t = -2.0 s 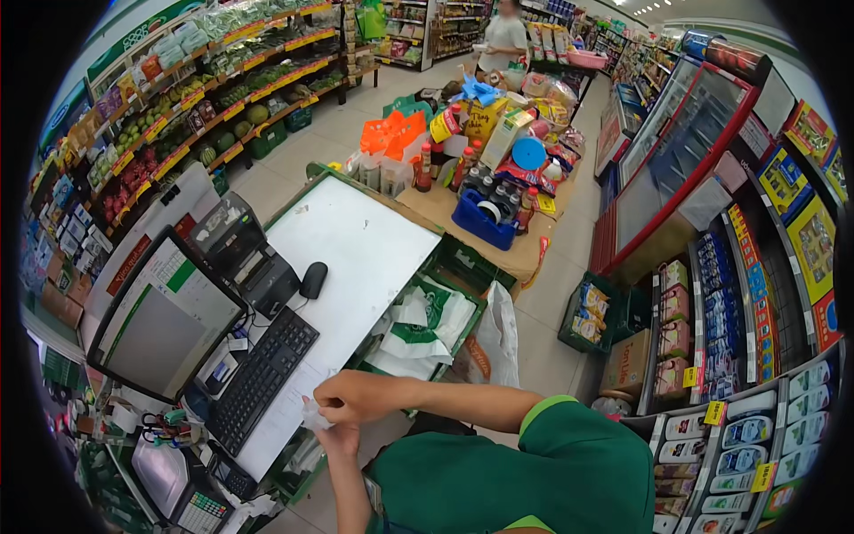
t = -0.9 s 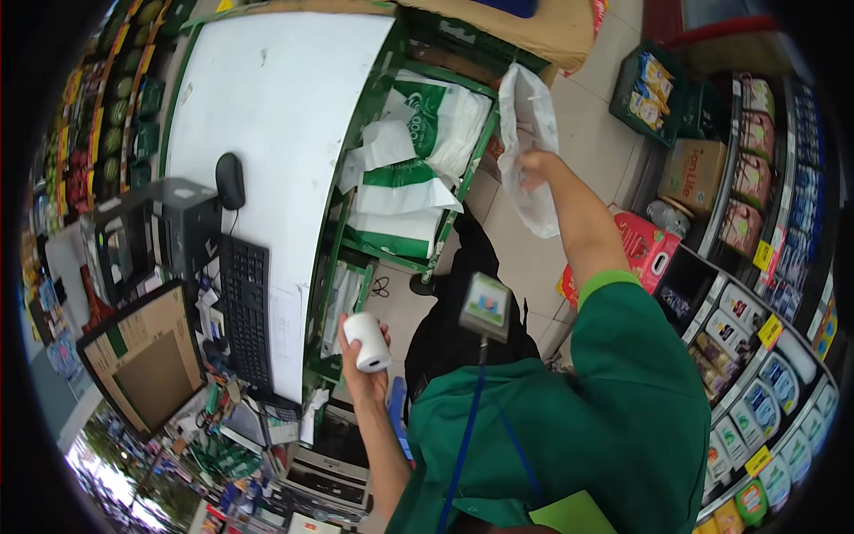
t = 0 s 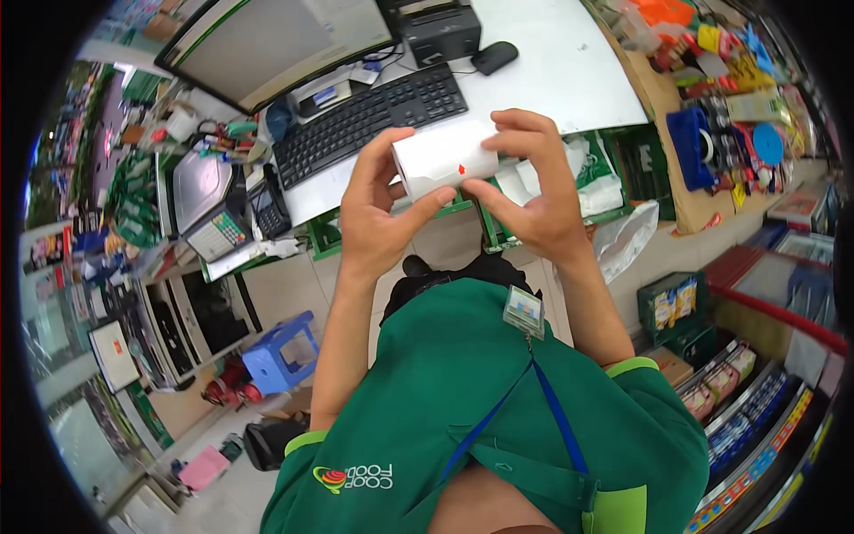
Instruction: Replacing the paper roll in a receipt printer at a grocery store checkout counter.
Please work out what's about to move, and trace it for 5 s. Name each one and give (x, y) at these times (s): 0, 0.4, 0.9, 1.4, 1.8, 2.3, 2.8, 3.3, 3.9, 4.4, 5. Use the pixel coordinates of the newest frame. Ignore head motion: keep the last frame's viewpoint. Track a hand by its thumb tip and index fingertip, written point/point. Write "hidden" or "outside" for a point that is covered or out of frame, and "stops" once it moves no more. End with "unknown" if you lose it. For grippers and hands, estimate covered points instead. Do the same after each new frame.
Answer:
white receipt paper roll: (444, 159) (352, 177) (344, 183) (350, 188) (335, 191) (345, 201) (340, 201) (337, 215) (319, 244) (306, 193) (291, 201)
left hand: (453, 194)/(409, 130) (399, 208)/(319, 159) (391, 206)/(313, 165) (388, 213)/(313, 182) (381, 214)/(302, 179) (386, 222)/(322, 178) (379, 218)/(318, 175) (369, 233)/(318, 190) (343, 263)/(315, 220) (328, 261)/(334, 256) (328, 224)/(335, 226)
right hand: (480, 185)/(490, 144) (415, 186)/(406, 166) (405, 190)/(396, 172) (409, 199)/(405, 184) (400, 197)/(389, 179) (407, 196)/(401, 188) (415, 205)/(409, 193) (393, 217)/(382, 208) (356, 248)/(336, 203) (320, 202)/(305, 177) (477, 249)/(486, 239)

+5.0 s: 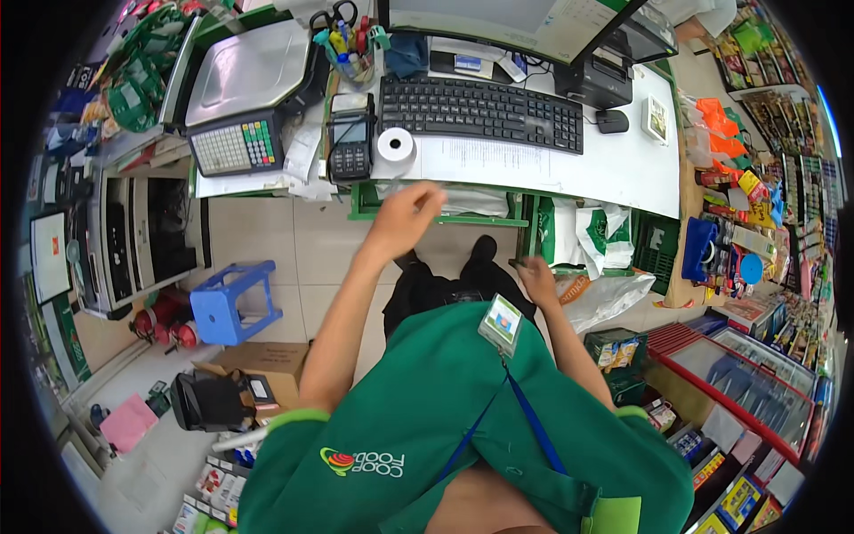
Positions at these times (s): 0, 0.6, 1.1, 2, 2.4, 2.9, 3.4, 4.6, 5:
small white food tub with printed lid: (655, 120) (655, 120) (655, 120) (655, 120) (655, 120) (655, 120) (655, 120) (637, 81) (617, 169)
white and green plastic shopping bag: (600, 234) (600, 234) (600, 234) (601, 240) (650, 270) (660, 272) (618, 227) (568, 255) (617, 202)
left hand: (441, 200)/(439, 203) (408, 49)/(404, 54) (424, 72)/(414, 69) (596, 269)/(604, 260) (641, 260)/(638, 234) (648, 247)/(641, 252) (571, 214)/(571, 191) (572, 235)/(562, 222) (583, 119)/(592, 113)
right hand: (520, 266)/(527, 260) (468, 230)/(472, 218) (521, 281)/(520, 278) (596, 302)/(590, 302) (671, 282)/(661, 281) (686, 273)/(688, 271) (652, 234)/(650, 234) (649, 79)/(653, 90) (631, 191)/(641, 154)

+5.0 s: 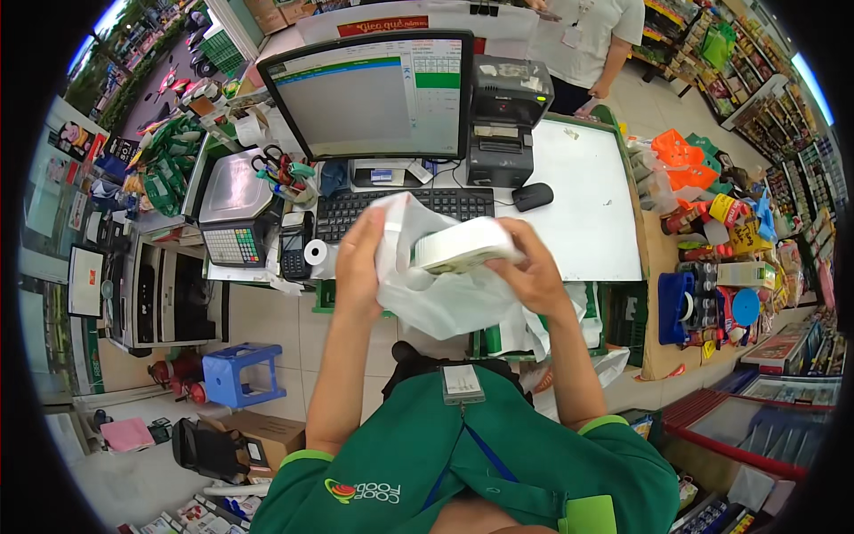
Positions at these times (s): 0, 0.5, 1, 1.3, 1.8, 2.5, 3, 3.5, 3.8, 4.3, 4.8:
small white food tub with printed lid: (463, 246) (471, 293) hidden hidden hidden hidden hidden hidden hidden hidden hidden
white and green plastic shopping bag: (440, 278) (490, 300) (555, 258) (602, 264) (613, 203) (609, 175) stops
left hand: (374, 214)/(401, 204) (465, 266)/(474, 278) (545, 232)/(543, 222) (613, 247)/(610, 233) (617, 241)/(621, 214) (358, 251)/(345, 200) stops
right hand: (493, 264)/(495, 223) (495, 295)/(488, 277) (578, 262)/(581, 257) (627, 275)/(641, 246) (591, 219)/(602, 211) (408, 210)/(417, 192) (408, 209)/(417, 193) (393, 212)/(400, 192) (393, 216)/(399, 196) (409, 213)/(428, 189) (411, 210)/(420, 194)

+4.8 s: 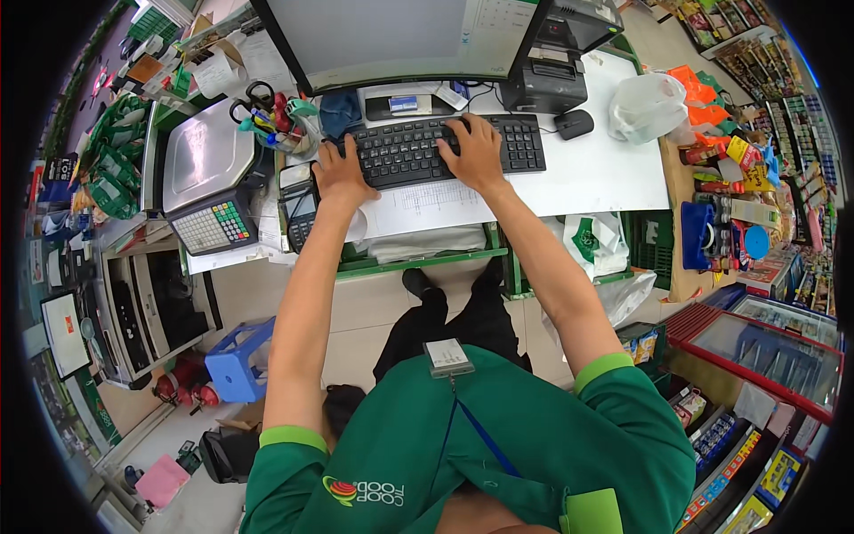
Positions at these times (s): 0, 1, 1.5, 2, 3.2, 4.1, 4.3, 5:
left hand: (374, 200)/(347, 136) (374, 197)/(348, 134) (391, 186)/(359, 134) (424, 307)/(420, 325) (461, 201)/(448, 216) (432, 225)/(396, 242) (460, 213)/(423, 214) (670, 180)/(649, 145)
right hand: (443, 143)/(453, 123) (413, 142)/(422, 126) (442, 116)/(449, 105) (533, 79)/(533, 61) (499, 74)/(500, 62) (499, 69)/(497, 55) (509, 64)/(506, 54) (591, 43)/(584, 39)

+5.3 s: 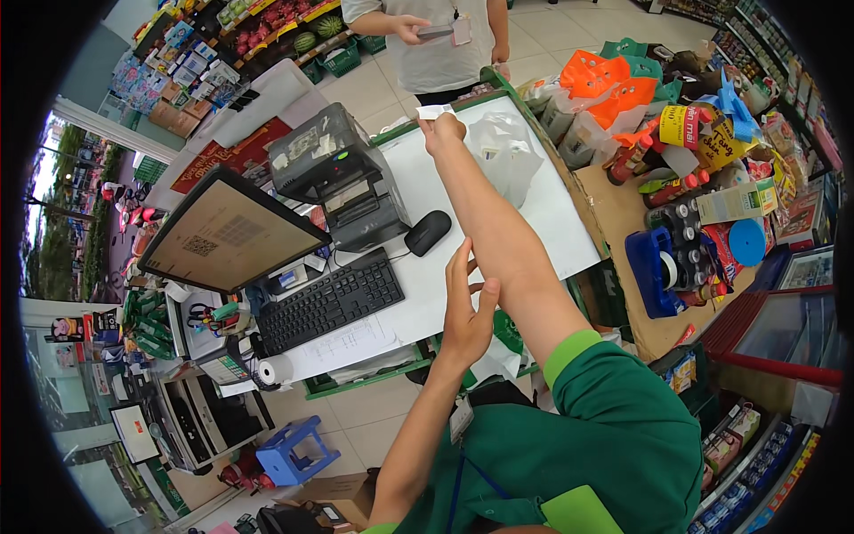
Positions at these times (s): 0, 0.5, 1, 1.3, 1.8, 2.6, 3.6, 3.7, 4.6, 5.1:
small printed paper slip: (435, 112) (434, 112) (434, 114) (434, 114) (435, 115) (559, 390) hidden hidden hidden hidden
left hand: (494, 280)/(467, 240) (494, 280)/(465, 239) (492, 283)/(464, 242) (492, 283)/(464, 242) (491, 283)/(463, 242) (414, 401)/(410, 406) (401, 369)/(406, 376) (393, 385)/(395, 389) (378, 380)/(380, 390) (382, 400)/(380, 398)
right hand: (439, 115)/(439, 111) (441, 114)/(439, 110) (440, 116)/(438, 112) (441, 117)/(439, 113) (442, 119)/(441, 114) (558, 384)/(557, 379) (514, 352)/(514, 354) (496, 339)/(498, 340) (465, 360)/(464, 361) (465, 367)/(462, 368)

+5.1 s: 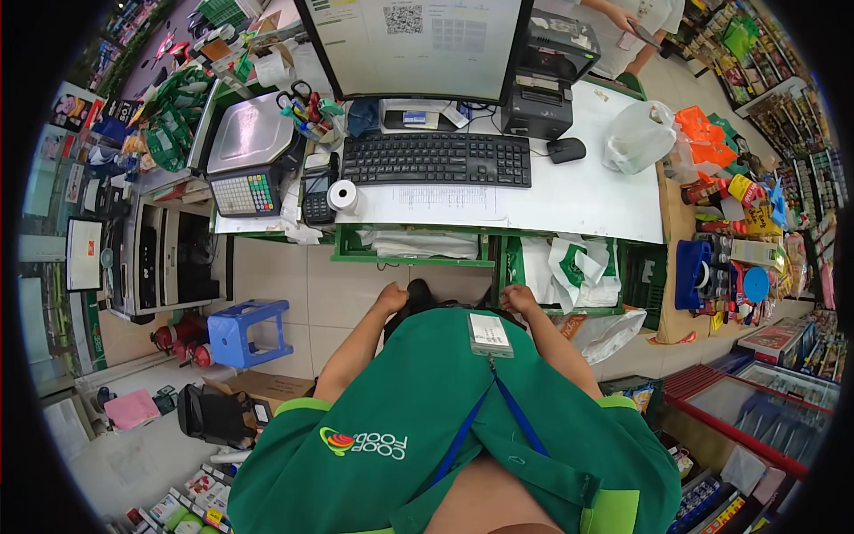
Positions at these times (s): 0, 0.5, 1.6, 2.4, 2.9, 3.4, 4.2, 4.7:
left hand: (405, 293)/(401, 293) (404, 297)/(402, 299) (415, 164)/(397, 148) (401, 152)/(379, 133) stops

